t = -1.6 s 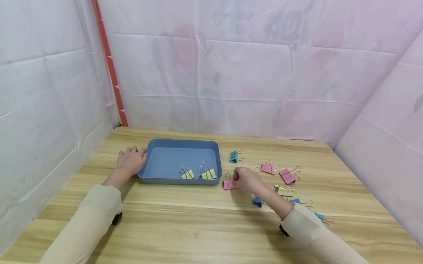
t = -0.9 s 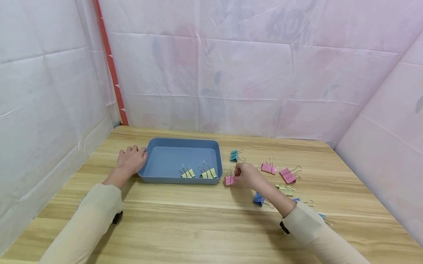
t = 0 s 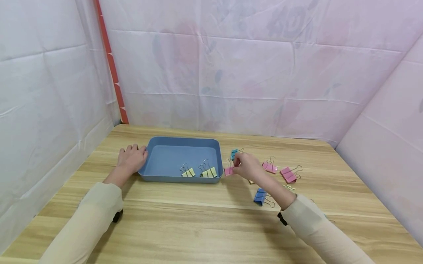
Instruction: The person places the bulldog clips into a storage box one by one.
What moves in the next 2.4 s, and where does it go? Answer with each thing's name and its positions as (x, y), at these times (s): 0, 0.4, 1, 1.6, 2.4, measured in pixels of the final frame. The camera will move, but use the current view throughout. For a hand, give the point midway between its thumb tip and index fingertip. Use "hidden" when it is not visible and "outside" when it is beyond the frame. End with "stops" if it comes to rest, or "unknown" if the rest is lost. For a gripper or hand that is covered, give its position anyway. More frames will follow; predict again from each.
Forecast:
pink bulldog clip: (229, 170) (225, 167) (217, 166) (210, 167) hidden
right hand: (242, 170) (238, 166) (229, 167) (223, 167) unknown

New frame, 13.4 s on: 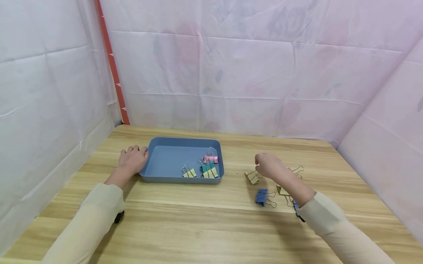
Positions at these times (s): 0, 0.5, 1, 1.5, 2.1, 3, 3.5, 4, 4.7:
yellow bulldog clip: (252, 177) (252, 175) (247, 176) (247, 177) (244, 177) (239, 171) (235, 166) (228, 160) (214, 154)

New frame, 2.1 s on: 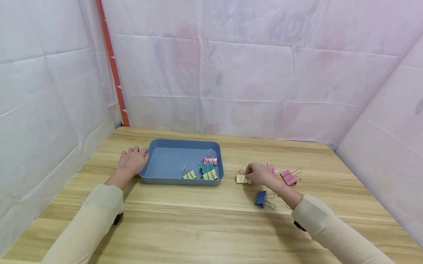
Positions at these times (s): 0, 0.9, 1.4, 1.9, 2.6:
yellow bulldog clip: (243, 178) (238, 173) (235, 168) (228, 162) (213, 155)
right hand: (254, 178) (249, 172) (246, 167) (238, 161) (225, 155)

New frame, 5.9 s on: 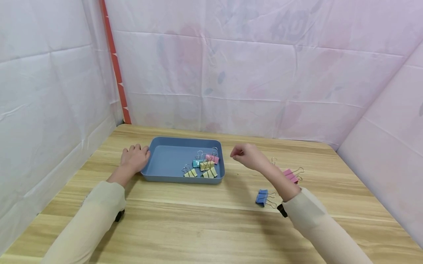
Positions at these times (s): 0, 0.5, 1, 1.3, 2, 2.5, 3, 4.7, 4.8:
blue bulldog clip: (263, 198) (263, 198) (263, 198) (263, 198) (256, 193) (256, 192) (254, 192) (242, 171) (239, 169)
right hand: (239, 158) (254, 167) (266, 183) (274, 191) (267, 194) (270, 193) (269, 193) (255, 173) (252, 171)

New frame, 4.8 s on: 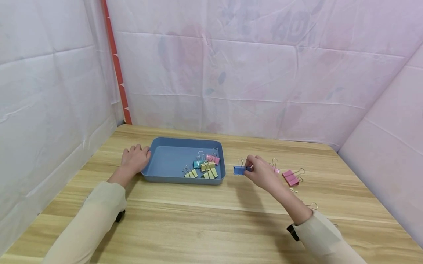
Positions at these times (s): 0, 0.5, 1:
blue bulldog clip: (240, 170) (228, 163) (219, 160)
right hand: (253, 172) (241, 164) (230, 162)

